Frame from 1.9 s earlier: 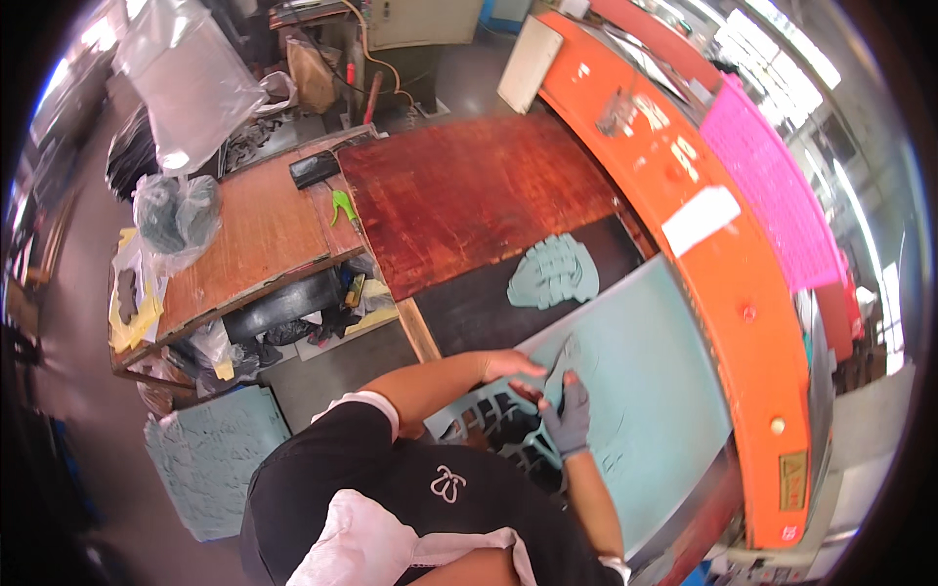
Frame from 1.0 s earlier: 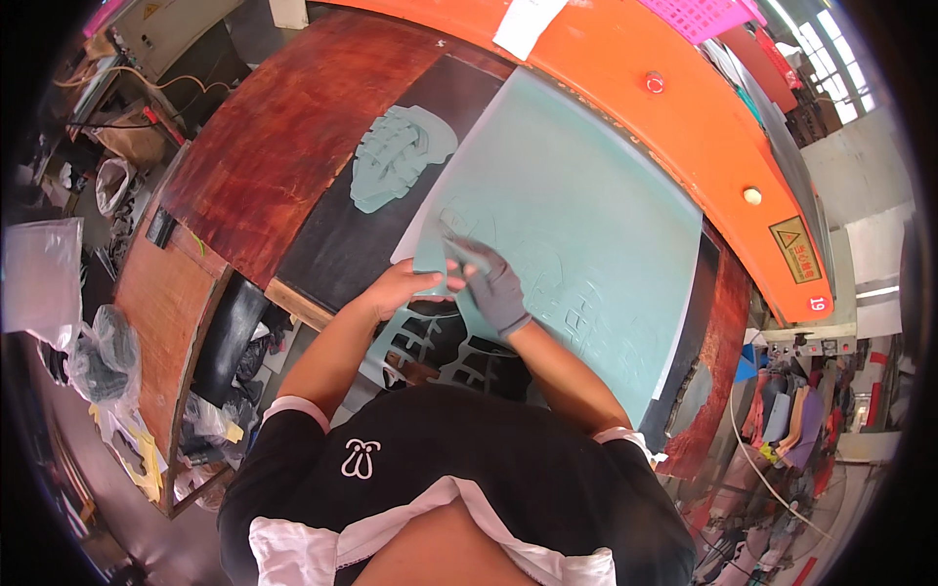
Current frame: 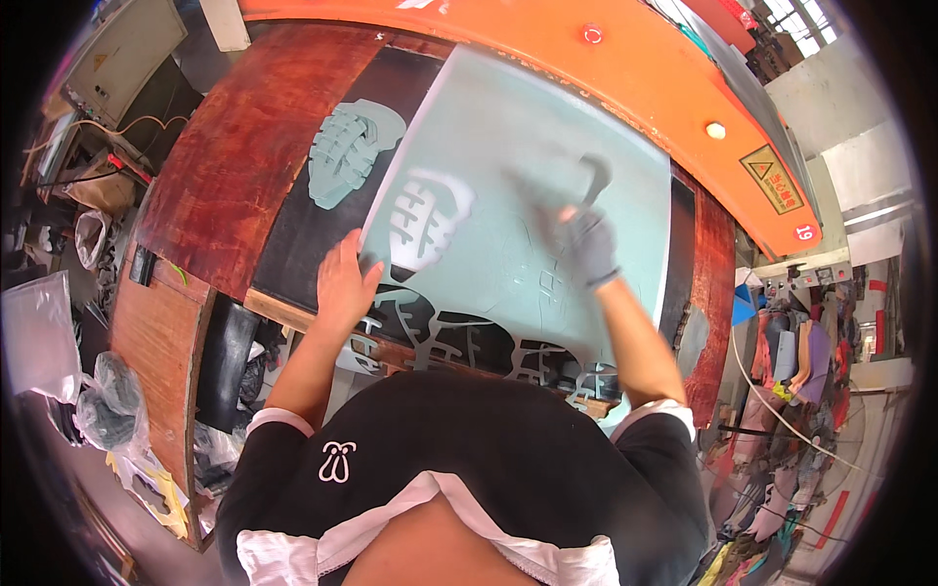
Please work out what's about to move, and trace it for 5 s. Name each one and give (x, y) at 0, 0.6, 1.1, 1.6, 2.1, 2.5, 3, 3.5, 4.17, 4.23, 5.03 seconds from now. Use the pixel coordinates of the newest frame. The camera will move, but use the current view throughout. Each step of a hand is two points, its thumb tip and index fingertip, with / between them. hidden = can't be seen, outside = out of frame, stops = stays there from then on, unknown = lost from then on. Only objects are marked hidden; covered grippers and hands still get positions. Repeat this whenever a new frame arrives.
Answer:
bunch of teal die-cut shoe pieces: (575, 190) (483, 287) (492, 270) (527, 199) (661, 82) (559, 287) (548, 302) (552, 303) (564, 268) (580, 247) (625, 302)
left hand: (382, 268)/(373, 245) (466, 298)/(481, 314) (467, 296)/(490, 304) (467, 303)/(478, 323) (460, 305)/(476, 324) (509, 324)/(519, 340) (520, 311)/(536, 311) (523, 315)/(538, 314) (520, 317)/(533, 317) (518, 318)/(531, 320) (507, 309)/(516, 313)
right hand: (560, 211)/(559, 208) (485, 308)/(488, 277) (493, 292)/(491, 269) (569, 185)/(562, 197) (683, 88)/(671, 91) (565, 305)/(567, 295) (549, 338)/(556, 298) (557, 329)/(558, 297) (580, 274)/(579, 266) (602, 241)/(599, 256) (617, 322)/(618, 306)

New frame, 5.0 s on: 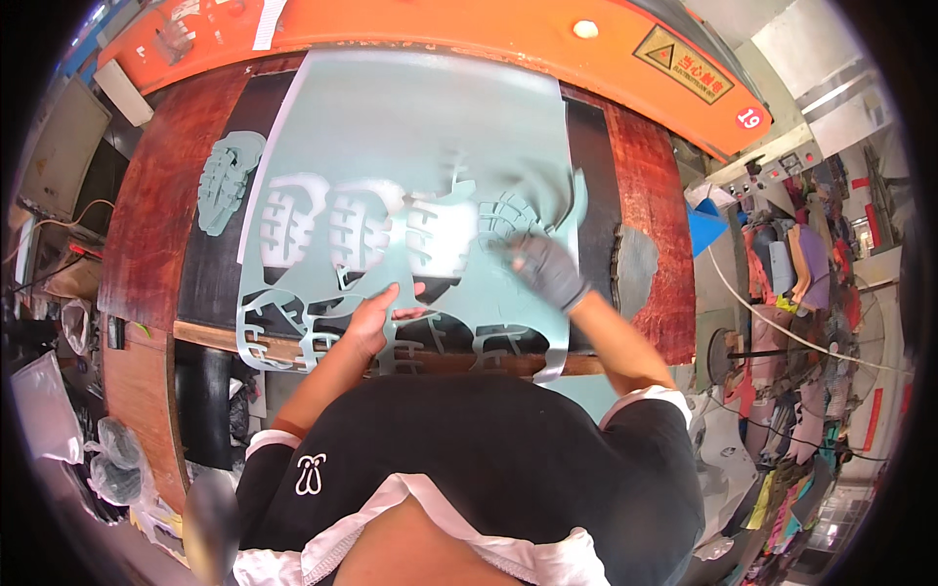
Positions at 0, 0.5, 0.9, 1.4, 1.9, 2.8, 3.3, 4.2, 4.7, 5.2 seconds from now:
bunch of teal die-cut shoe pieces: (513, 242) (512, 257) (511, 282) (515, 245) (576, 172) (487, 191) (243, 226) (161, 213) stops
large teal sheet with cutouts: (410, 190) (403, 196) (417, 192) (403, 179) (414, 191) (298, 122) stops
left hand: (394, 282)/(412, 285) (440, 326)/(450, 326) (469, 291)/(489, 288) (443, 327)/(445, 322) (467, 292)/(471, 252) (470, 230)/(444, 153) (270, 213)/(261, 188) (212, 352)/(217, 349) (236, 353)/(241, 353) (247, 375)/(254, 373)
right hand: (510, 266)/(505, 248) (508, 267)/(508, 249) (500, 314)/(506, 272) (495, 265)/(497, 242) (601, 134)/(597, 136) (515, 160)/(504, 146) (260, 205)/(262, 188) (178, 239)/(169, 223) stops

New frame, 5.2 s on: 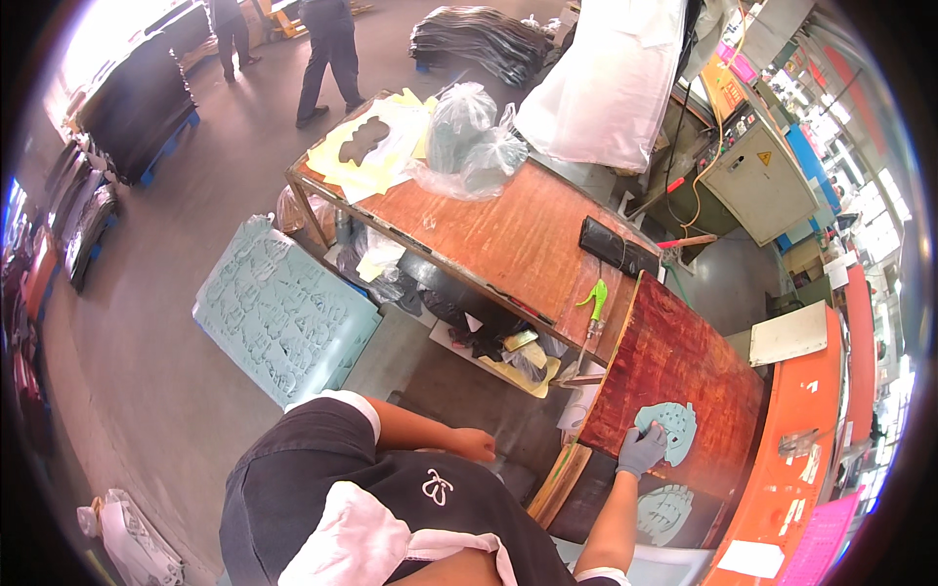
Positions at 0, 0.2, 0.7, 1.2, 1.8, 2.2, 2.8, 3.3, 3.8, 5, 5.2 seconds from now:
left hand: (492, 461)/(488, 455) (489, 457)/(486, 452) (477, 459)/(473, 454) (476, 456)/(472, 450) (473, 453)/(469, 448) (468, 452)/(465, 449) (465, 450)/(463, 446) (479, 454)/(472, 447) stops
right hand: (637, 431)/(654, 425) (637, 431)/(655, 424) (638, 430)/(655, 424) (639, 429)/(656, 423) (640, 429)/(657, 423) (641, 429)/(658, 423) (639, 430)/(659, 422) (602, 499)/(625, 491) (599, 575)/(618, 577) outside outside

